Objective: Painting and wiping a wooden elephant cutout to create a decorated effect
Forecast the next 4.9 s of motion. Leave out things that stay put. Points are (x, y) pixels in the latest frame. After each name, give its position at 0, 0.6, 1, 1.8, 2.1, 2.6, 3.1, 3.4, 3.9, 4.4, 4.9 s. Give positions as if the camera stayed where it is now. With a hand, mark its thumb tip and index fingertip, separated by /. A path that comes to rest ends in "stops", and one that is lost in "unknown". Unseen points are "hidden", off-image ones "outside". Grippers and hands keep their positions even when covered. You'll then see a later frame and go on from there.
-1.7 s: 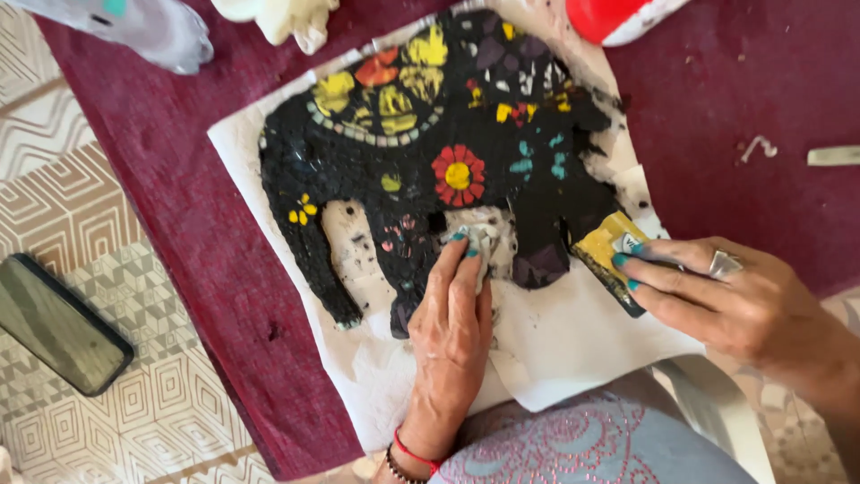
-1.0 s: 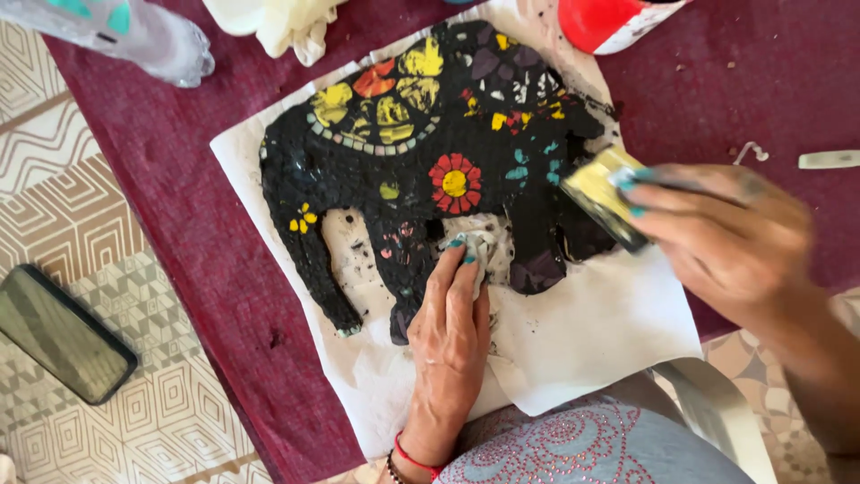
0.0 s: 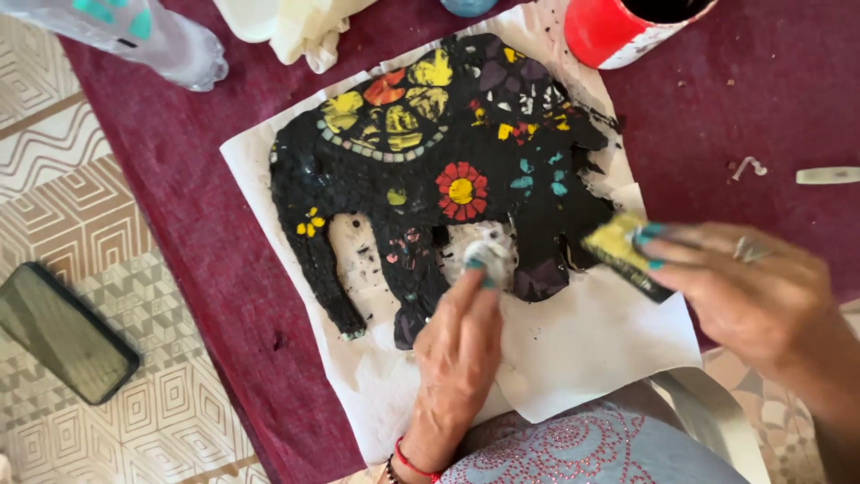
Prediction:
yellow plastic scraper card: (629, 254) (411, 209) (412, 212) (419, 296) (366, 208) (328, 185) (348, 191) (310, 141) (318, 131) (315, 130) (340, 118)
stained white rag: (488, 259) (425, 322) (372, 353) (358, 340) (352, 343) (343, 343) (323, 353) (334, 353) (353, 348) stops
left hand: (494, 300)/(492, 285) (395, 355)/(418, 337) (313, 376)/(343, 357) (363, 358)/(387, 341) (362, 361)/(388, 346) (358, 361)/(383, 348) (357, 390)/(378, 382) (374, 406)/(395, 396) (394, 402)/(411, 393) (388, 397)/(401, 388) (384, 409)/(403, 385)
right hand: (666, 268)/(655, 273) (432, 225)/(419, 221) (439, 240)/(421, 233) (451, 327)/(428, 311) (395, 219)/(374, 226) (359, 181)/(338, 197) (400, 190)/(356, 214) (339, 130)/(317, 145) (355, 117)/(324, 135) (360, 105)/(317, 132) (382, 107)/(358, 118)

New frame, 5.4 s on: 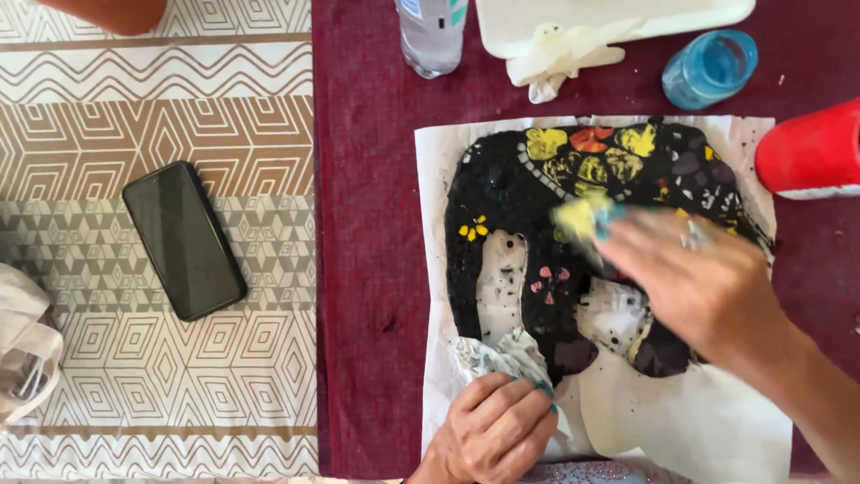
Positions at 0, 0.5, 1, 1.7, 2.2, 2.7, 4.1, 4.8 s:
yellow plastic scraper card: (586, 226) (600, 276) (595, 338) (565, 377) (578, 377) (610, 313) (637, 257) (604, 212)
stained white rag: (505, 360) (504, 380) (486, 388) (468, 373) (491, 367) (506, 370) (504, 354) (503, 355)
left hand: (543, 420)/(551, 419) (473, 435)/(479, 437) (425, 426)/(437, 428) (450, 383)/(445, 380) (488, 400)/(504, 380) (513, 415)/(522, 395) (513, 407)/(522, 385) (509, 400)/(523, 379)
right hand: (621, 246)/(604, 234) (628, 305)/(612, 295) (624, 382)/(609, 363) (596, 415)/(573, 408) (602, 428)/(583, 408) (619, 357)/(601, 341) (672, 292)/(643, 282) (652, 235)/(621, 237)

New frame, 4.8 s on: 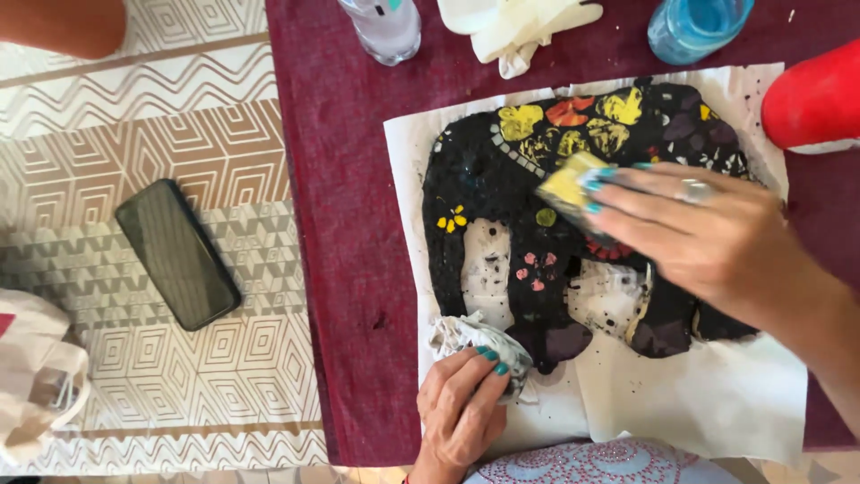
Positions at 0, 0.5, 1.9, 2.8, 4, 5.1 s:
yellow plastic scraper card: (578, 192) (732, 180) (606, 109) (604, 106) (592, 120) (613, 128)
stained white rag: (481, 348) (480, 380) (515, 365) stops
left hand: (488, 393)/(503, 371) (485, 397)/(458, 405) (526, 413)/(515, 395) (530, 411)/(517, 395) (528, 417)/(516, 395) (530, 420)/(517, 395)
right hand: (631, 213)/(596, 217) (779, 209)/(733, 210) (619, 106)/(597, 51) (619, 92)/(594, 55) (604, 108)/(561, 75) (626, 108)/(574, 87)

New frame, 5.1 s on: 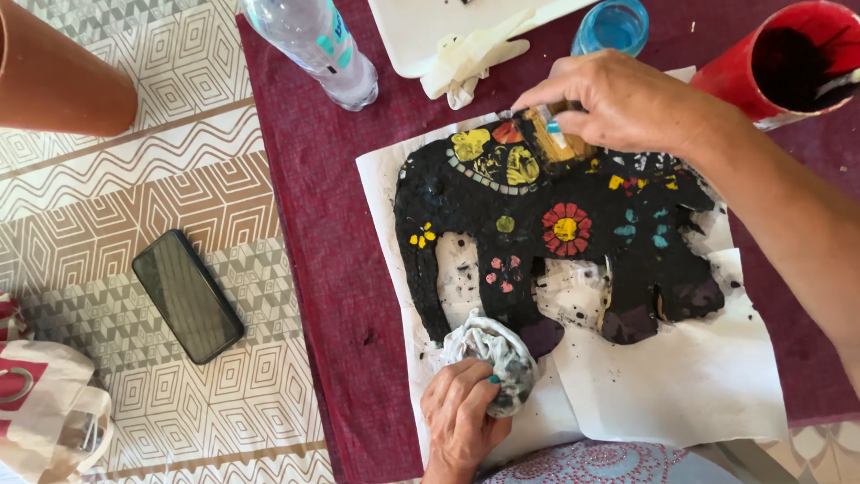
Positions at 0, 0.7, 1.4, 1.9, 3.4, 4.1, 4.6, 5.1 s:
yellow plastic scraper card: (555, 137) (516, 92) (493, 115) (502, 139) (528, 204) (539, 231) (570, 218) (597, 189)
right hand: (562, 119)/(516, 107) (525, 85)/(506, 45) (496, 102)/(464, 76) (503, 124)/(476, 99) (556, 201)/(534, 200) (566, 249)/(542, 245) (597, 238)/(570, 234) (628, 212)/(602, 203)

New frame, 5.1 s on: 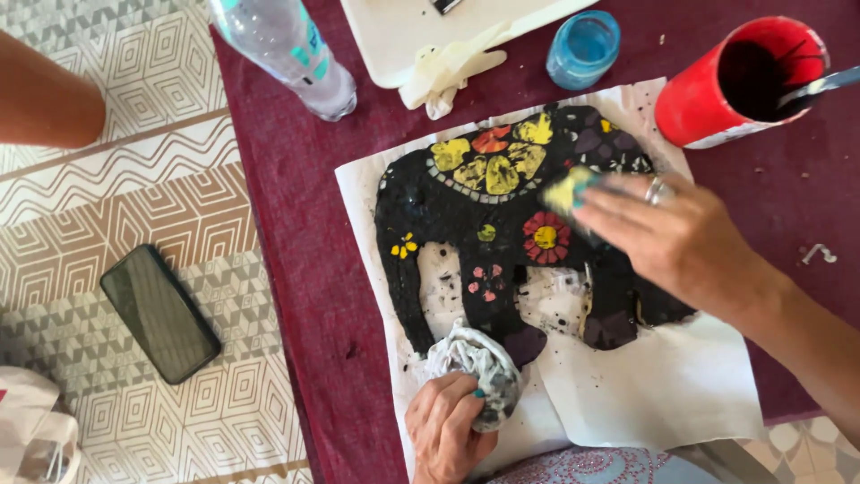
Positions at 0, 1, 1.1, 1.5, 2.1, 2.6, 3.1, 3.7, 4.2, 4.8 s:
yellow plastic scraper card: (572, 195) (590, 134) (583, 132) (645, 198) (664, 259) (673, 292) (684, 281) (648, 260) stops
stained white rag: (477, 371) (477, 368) (475, 370) (479, 372) (481, 377) (483, 377) (477, 378) (498, 372) (571, 347) (543, 386)
left hand: (490, 426)/(480, 400) (496, 426)/(482, 396) (491, 429)/(477, 398) (493, 422)/(478, 399) (494, 411)/(474, 408) (497, 410)/(474, 409) (483, 407)/(463, 401) (506, 375)/(472, 375) (483, 343)/(446, 302) (501, 362)/(497, 352)
right hand: (603, 217)/(578, 209) (626, 149)/(593, 137) (628, 143)/(573, 137) (688, 225)/(656, 214) (700, 287)/(662, 277) (728, 328)/(673, 310) (732, 315)/(691, 293) (592, 400)/(583, 321) (689, 322)/(568, 286) outside/(503, 370)

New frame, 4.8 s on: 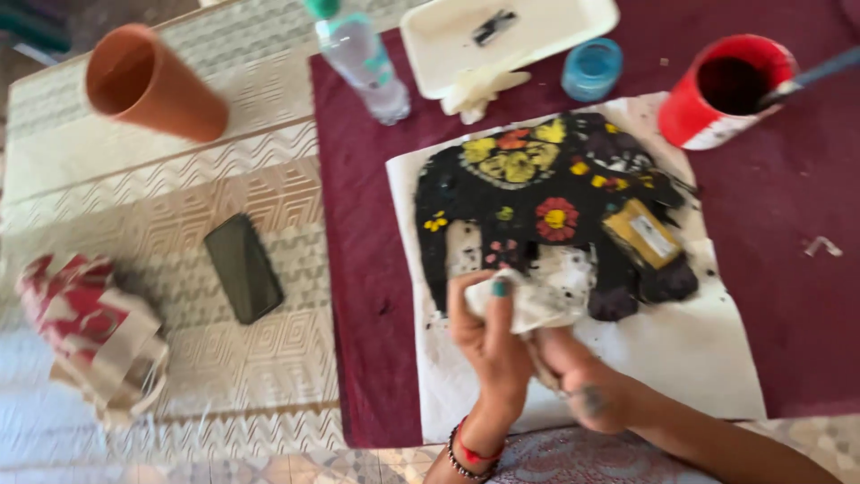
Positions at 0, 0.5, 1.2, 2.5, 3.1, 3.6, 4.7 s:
stained white rag: (531, 302) (536, 297) (555, 294) (542, 299) (540, 281) (534, 298) (511, 283)
left hand: (501, 289)/(500, 284) (489, 298)/(519, 276) (566, 437)/(567, 426) (509, 309)/(528, 296) (527, 306)/(522, 276) (495, 289)/(516, 283) (492, 264)/(515, 283)
right hand: (598, 388)/(502, 295) (545, 352)/(515, 329) (569, 373)/(556, 362) (549, 332)/(548, 322) (561, 324)/(548, 289) (538, 433)/(527, 303) (549, 376)/(518, 327)

